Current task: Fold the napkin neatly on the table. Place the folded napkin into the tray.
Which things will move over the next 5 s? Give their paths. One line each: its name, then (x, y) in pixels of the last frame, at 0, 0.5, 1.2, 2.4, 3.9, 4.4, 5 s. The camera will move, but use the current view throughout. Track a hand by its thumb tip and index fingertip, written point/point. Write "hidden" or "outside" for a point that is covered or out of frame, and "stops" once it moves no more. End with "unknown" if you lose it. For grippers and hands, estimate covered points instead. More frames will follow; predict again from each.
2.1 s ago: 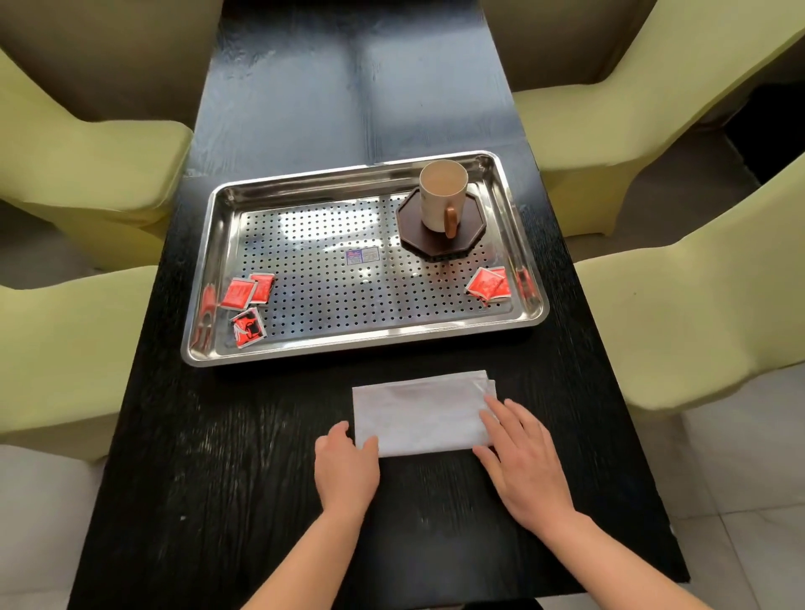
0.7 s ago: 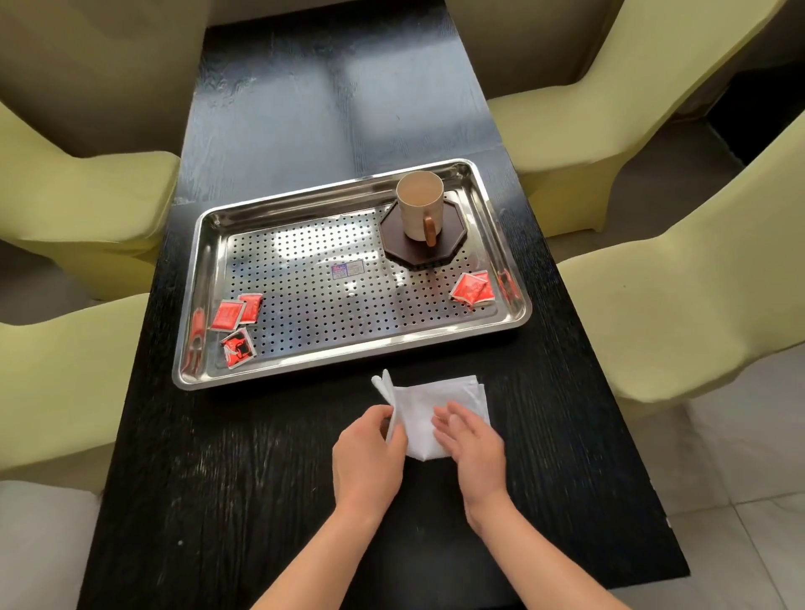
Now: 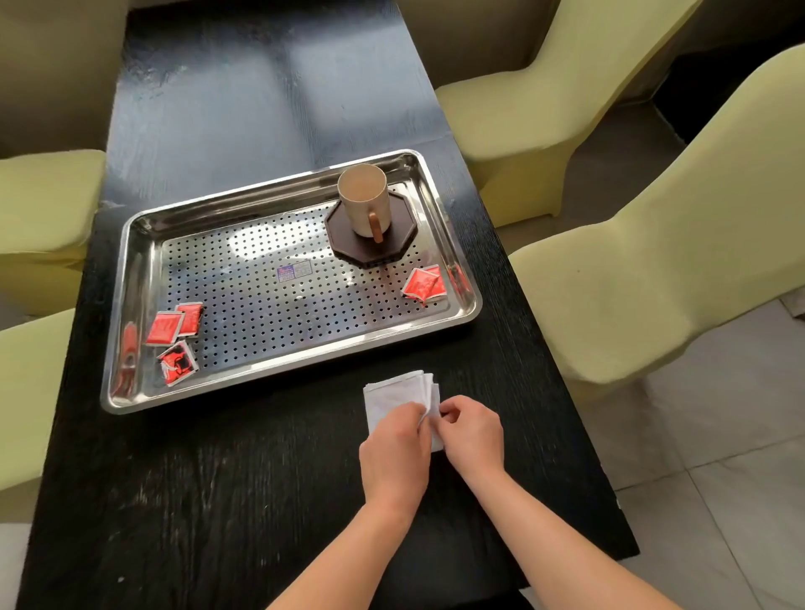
white cloth napkin: (400, 405) (404, 411) (399, 417) (398, 420) (182, 271) (181, 250) (180, 255)
left hand: (424, 414)/(423, 415) (461, 490)/(438, 424) (418, 457)/(393, 403) (311, 436)/(285, 401) (216, 441)/(154, 423) stops
right hand: (435, 412)/(437, 410) (453, 402)/(442, 389) (429, 420)/(425, 383) (417, 428)/(451, 400) (211, 276)/(216, 273) (211, 251)/(212, 245) (286, 305)/(287, 294)

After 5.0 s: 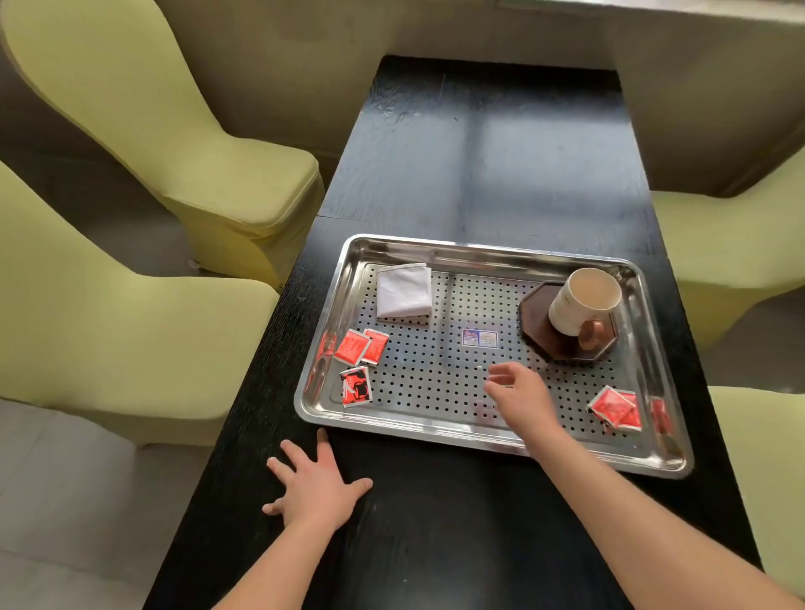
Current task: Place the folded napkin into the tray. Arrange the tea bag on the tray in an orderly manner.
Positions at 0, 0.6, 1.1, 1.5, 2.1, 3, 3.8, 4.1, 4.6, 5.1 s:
perforated steel tray: (484, 346) (486, 344) (486, 353) (486, 393) (483, 451) (485, 444) stops
bunch of red and black tea bags: (358, 362) (358, 362) (358, 362) (358, 362) (358, 362) (347, 452) (430, 488) (436, 500) (428, 514) (426, 516)
bunch of red and black tea bags: (616, 407) (616, 407) (616, 407) (616, 407) (616, 407) (627, 517) (495, 513) (463, 532) stops
left hand: (368, 479)/(319, 433) (423, 429)/(419, 417) (423, 443)/(415, 438) (414, 496)/(405, 498) (417, 576)/(408, 558) (366, 517)/(358, 446) (432, 549)/(443, 484) (430, 540)/(437, 482) (428, 536)/(430, 492) (417, 533)/(419, 496)
right hand: (488, 381)/(487, 368) (532, 450)/(534, 459) (535, 459)/(545, 481) (531, 519)/(533, 520) (535, 585)/(539, 582) (603, 550)/(613, 500) (491, 548)/(484, 506) (469, 523)/(460, 491) (456, 514)/(444, 469) (482, 520)/(475, 505)

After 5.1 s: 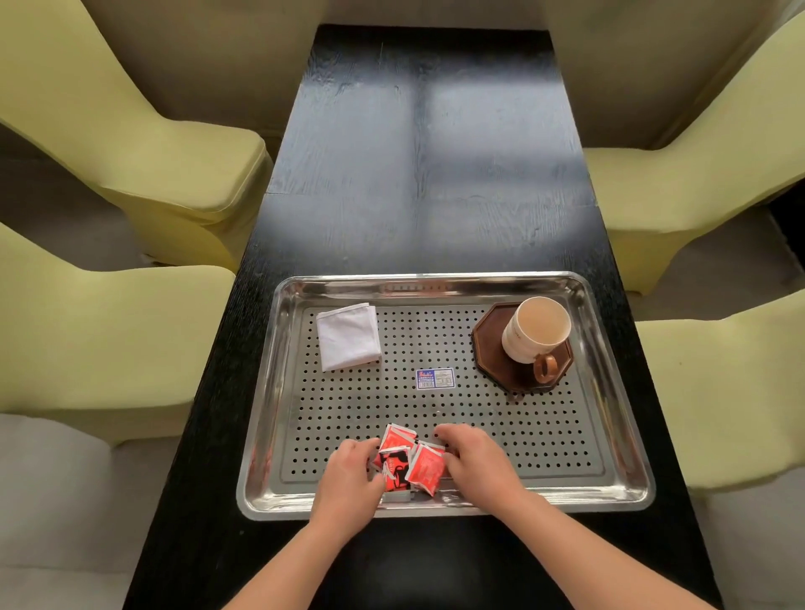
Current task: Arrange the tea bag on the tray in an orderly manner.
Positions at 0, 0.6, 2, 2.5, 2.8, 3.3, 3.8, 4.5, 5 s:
white cloth napkin: (348, 337) (348, 337) (317, 321) stops
left hand: (385, 467)/(384, 437) (295, 430)/(267, 387) (307, 431)/(283, 389) (305, 432)/(282, 389) (303, 446)/(287, 392) (397, 429)/(393, 378) (471, 388)/(460, 356) (493, 373)/(466, 344) (501, 377)/(503, 356)
right hand: (442, 449)/(435, 438) (386, 372)/(386, 356) (342, 328)/(349, 323) (361, 342)/(366, 337) (442, 392)/(441, 383) (546, 371)/(565, 369) (546, 354)/(545, 378) (569, 356)/(562, 373) (572, 382)/(563, 376)

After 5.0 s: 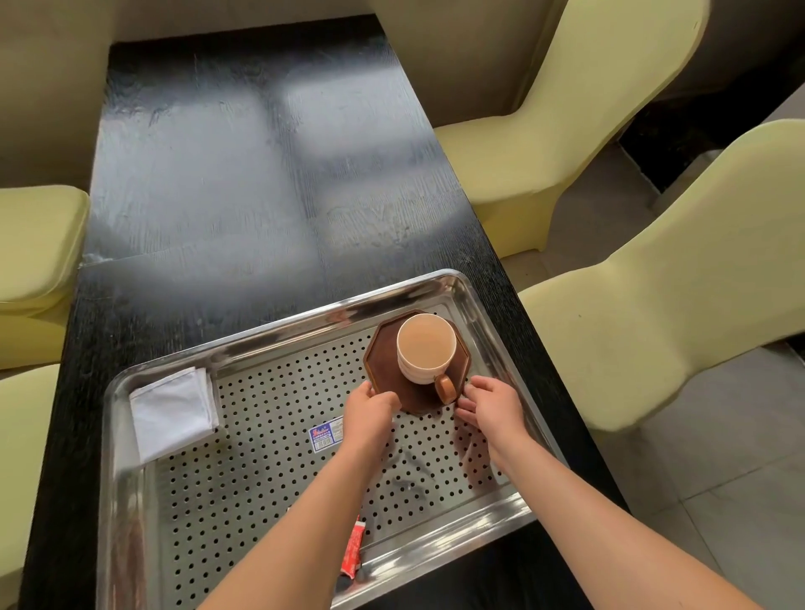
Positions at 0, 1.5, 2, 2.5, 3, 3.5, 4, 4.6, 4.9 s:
beige mug with brown handle: (426, 348) (431, 333) stops
brown octagonal saucer: (416, 365) (422, 352) stops
bunch of red and black tea bags: (314, 542) (314, 542) (314, 542) (314, 542) (314, 542) (307, 539) (313, 532) stops
bunch of red and black tea bags: (353, 550) (353, 550) (353, 550) (353, 550) (353, 550) (342, 544) (341, 530) (360, 516) (361, 506)
left hand: (396, 413)/(389, 392) (405, 396)/(412, 375) (403, 397)/(400, 375) (405, 393)/(403, 366) (360, 408)/(341, 372) (303, 551)/(288, 507) (301, 554)/(290, 511) (300, 544)/(298, 504) (300, 547)/(294, 511)
right hand: (472, 390)/(462, 385) (448, 364)/(450, 379) (478, 366)/(468, 368) (469, 397)/(467, 374) (455, 401)/(458, 387) (346, 527)/(353, 494) (337, 550)/(342, 508) (355, 522)/(360, 514) (356, 503)/(363, 492)

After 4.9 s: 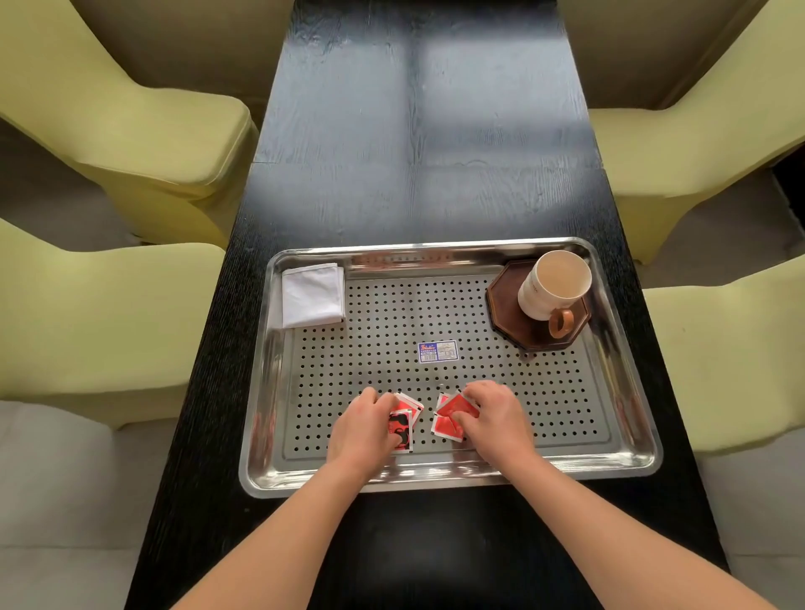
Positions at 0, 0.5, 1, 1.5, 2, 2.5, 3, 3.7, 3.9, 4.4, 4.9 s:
bunch of red and black tea bags: (401, 423) (396, 423) (379, 427) (382, 430) (371, 437) (367, 442) (373, 445) (373, 446) (370, 440) (384, 439) (392, 442)
bunch of red and black tea bags: (453, 416) (437, 431) (439, 431) (441, 441) (431, 448) (431, 448) (412, 449) (389, 440) (389, 440) (405, 441) (408, 444)
left hand: (398, 429)/(397, 400) (395, 439)/(390, 437) (358, 425)/(358, 415) (365, 426)/(372, 406) (366, 437)/(369, 409) (365, 436)/(368, 412) (372, 442)/(374, 418) (359, 435)/(368, 417) (345, 432)/(362, 416) (378, 450)/(378, 412) (381, 442)/(388, 411)
right hand: (453, 410)/(461, 404) (416, 449)/(426, 444) (440, 421)/(445, 386) (454, 433)/(458, 427) (395, 409)/(387, 373) (407, 401)/(414, 399) (405, 435)/(418, 434) (394, 406)/(398, 403) (402, 447)/(385, 447) (419, 445)/(434, 424) (431, 441)/(443, 431)

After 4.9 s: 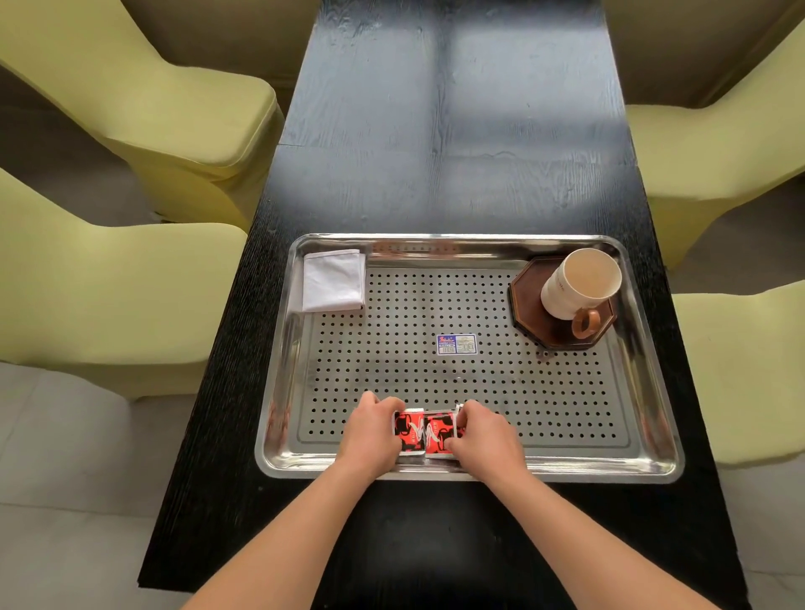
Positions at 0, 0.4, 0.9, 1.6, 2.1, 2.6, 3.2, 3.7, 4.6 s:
bunch of red and black tea bags: (440, 434) (441, 431) (457, 429) (447, 432) (443, 431) (441, 430) (459, 437) (458, 442) (443, 449)
right hand: (446, 434)/(459, 425) (442, 429)/(455, 421) (477, 425)/(461, 392) (440, 434)/(428, 401) (445, 424)/(439, 406) (454, 419)/(457, 409) (470, 432)/(473, 406) (466, 426)/(471, 406) (445, 424)/(450, 418)

